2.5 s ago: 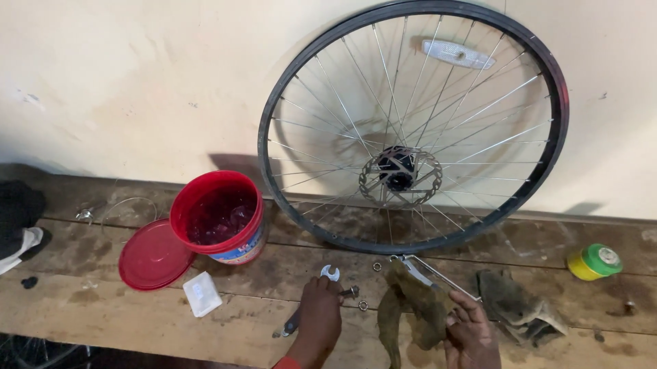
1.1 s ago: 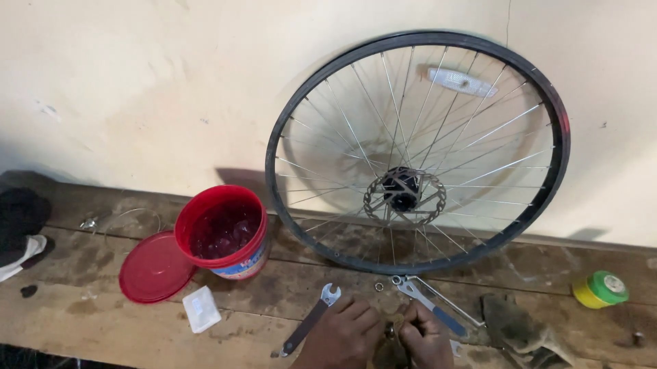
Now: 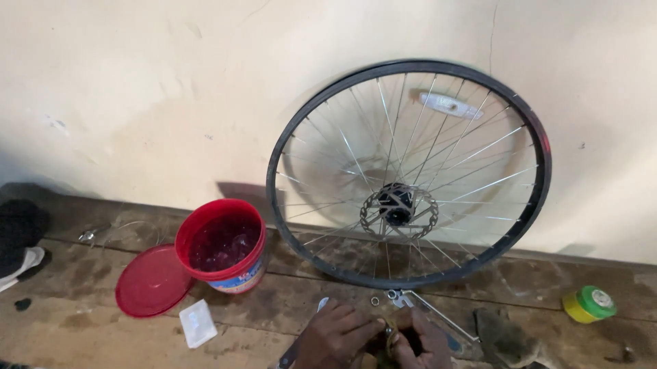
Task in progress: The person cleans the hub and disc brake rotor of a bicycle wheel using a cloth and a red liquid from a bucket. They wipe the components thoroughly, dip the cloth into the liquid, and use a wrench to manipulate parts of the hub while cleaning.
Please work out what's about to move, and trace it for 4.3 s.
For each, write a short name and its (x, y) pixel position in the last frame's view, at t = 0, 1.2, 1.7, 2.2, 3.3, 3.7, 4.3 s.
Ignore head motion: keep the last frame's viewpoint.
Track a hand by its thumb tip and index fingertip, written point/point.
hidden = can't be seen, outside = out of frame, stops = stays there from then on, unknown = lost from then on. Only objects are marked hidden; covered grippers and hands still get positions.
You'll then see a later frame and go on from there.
bicycle wheel with disc rotor: (409, 174) (409, 174) (410, 172) (427, 185) (409, 177) stops
olive-green cloth: (376, 354) (367, 322) stops
dark metal hub axle with cone nut: (389, 335) (338, 296) (296, 260) (299, 227) (309, 284) (306, 283) (330, 287)
left hand: (378, 345)/(384, 324) (343, 292)/(344, 291) (303, 258)/(302, 254) (305, 228)/(308, 226) (313, 280)/(319, 286) (312, 282)/(313, 285) (335, 285)/(337, 288)
right hand: (395, 332)/(391, 336) (468, 280)/(461, 282) (497, 253)/(495, 242) (496, 291)/(495, 287) (473, 302)/(468, 296) (446, 306)/(440, 303) (416, 293)/(396, 299)

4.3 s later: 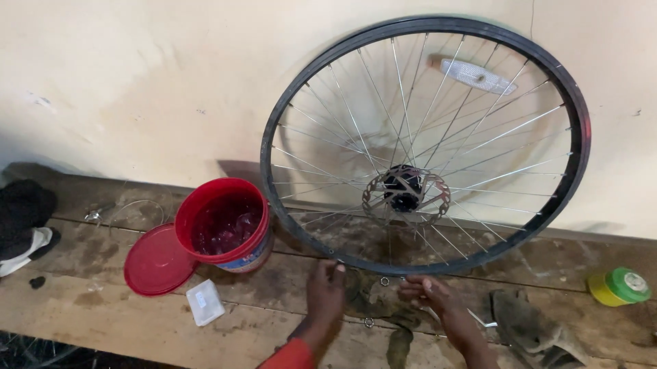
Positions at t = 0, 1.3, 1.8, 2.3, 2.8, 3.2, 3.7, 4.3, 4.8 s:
dark metal hub axle with cone nut: (335, 268) (265, 271) (288, 267) (213, 220) (170, 221) (177, 226) (263, 249) (256, 237) (326, 222)
left hand: (340, 266)/(342, 268) (265, 264)/(273, 270) (290, 262)/(291, 265) (224, 215)/(220, 221) (179, 215)/(177, 221) (187, 222)/(182, 228) (271, 243)/(269, 249) (264, 235)/(260, 238) (330, 223)/(330, 230)
right hand: (426, 276)/(404, 280) (348, 258)/(327, 250) (348, 269)/(336, 246) (308, 261)/(297, 212) (291, 266)/(279, 212) (305, 264)/(290, 211) (336, 257)/(321, 219) (361, 260)/(351, 247) (400, 248)/(395, 244)

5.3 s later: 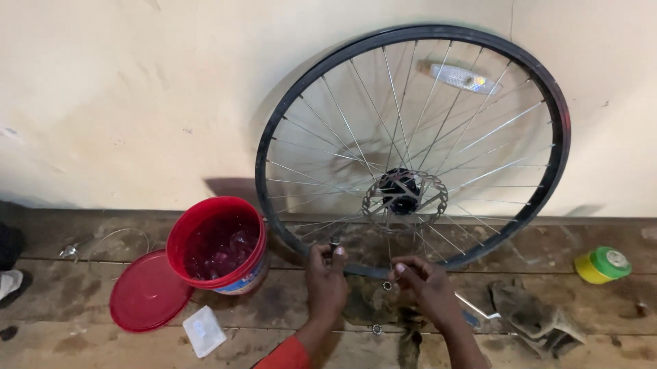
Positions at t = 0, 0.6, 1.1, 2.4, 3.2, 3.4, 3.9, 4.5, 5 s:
olive-green cloth: (386, 309) (386, 309) (386, 309) (386, 309) (386, 309) (386, 309) (382, 309) (395, 330) (370, 326)
dark metal hub axle with cone nut: (333, 251) (309, 255) (284, 292) (388, 253) (347, 288) (348, 287) (360, 286) (383, 313) (378, 311)
left hand: (339, 249)/(337, 253) (312, 252)/(324, 255) (289, 292)/(297, 289) (366, 248)/(369, 245) (317, 281)/(330, 308) (322, 281)/(335, 305) (330, 282)/(342, 301) (361, 302)/(363, 308) (358, 301)/(363, 309)
right hand: (399, 267)/(392, 266) (422, 262)/(425, 280) (355, 267)/(383, 275) (402, 264)/(402, 271) (480, 275)/(459, 273) (378, 287)/(381, 293) (389, 285)/(390, 288) (396, 308)/(389, 309) (369, 312)/(369, 312)

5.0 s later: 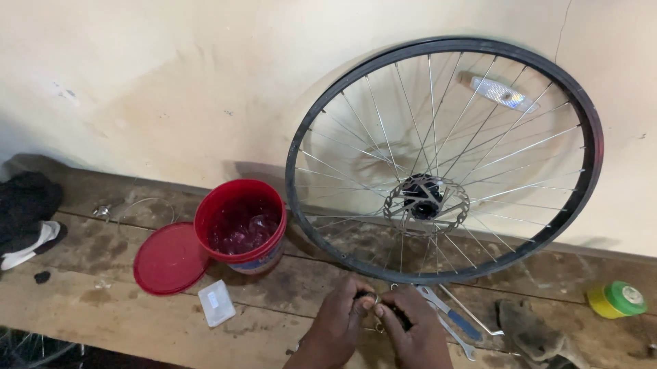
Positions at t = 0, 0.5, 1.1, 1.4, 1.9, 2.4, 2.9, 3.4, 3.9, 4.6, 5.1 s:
olive-green cloth: (378, 318) (394, 356) (409, 343) (410, 349) (419, 338) (424, 354) (411, 368) (409, 363) outside (411, 366) (419, 345)
dark metal hub axle with cone nut: (386, 305) (398, 323) (412, 315) (412, 321) (427, 339) (423, 321) (424, 339) (422, 332) (428, 329) (420, 318) (430, 327)
left hand: (369, 293)/(372, 301) (390, 315)/(398, 310) (401, 305)/(406, 305) (405, 316)/(424, 309) (406, 316)/(412, 310) (408, 321)/(416, 300) (404, 327)/(416, 316) (404, 321)/(408, 317) (419, 320)/(429, 310) (405, 323)/(419, 309) (409, 320)/(421, 305)
right hand: (378, 305)/(377, 305) (401, 312)/(399, 326) (413, 313)/(403, 325) (417, 317)/(415, 320) (420, 326)/(413, 333) (428, 322)/(421, 323) (421, 336)/(412, 343) (421, 333)/(412, 336) (428, 326)/(424, 331) (423, 316)/(416, 317) (427, 326)/(421, 325)

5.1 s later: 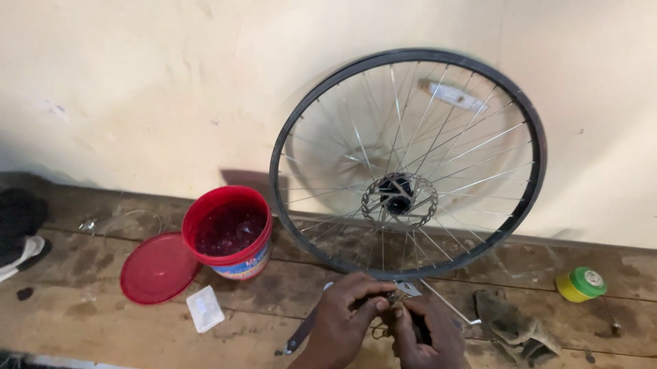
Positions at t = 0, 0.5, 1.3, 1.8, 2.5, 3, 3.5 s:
olive-green cloth: (392, 320) (397, 349) (389, 340) (388, 345) (387, 344) (388, 336) (458, 346)
dark metal hub axle with cone nut: (403, 306) (405, 322) (405, 305) (395, 312) (394, 314) (360, 299) (315, 329)
left hand: (384, 300)/(395, 287) (398, 312)/(410, 301) (386, 309)/(402, 302) (391, 310)/(401, 298) (386, 315)/(393, 296) (348, 290)/(352, 283) (310, 308)/(315, 312)
right hand: (401, 305)/(397, 306) (416, 314)/(406, 311) (408, 311)/(403, 311) (406, 310)/(403, 311) (404, 311)/(399, 310) (415, 316)/(415, 317) (507, 343)/(518, 326)

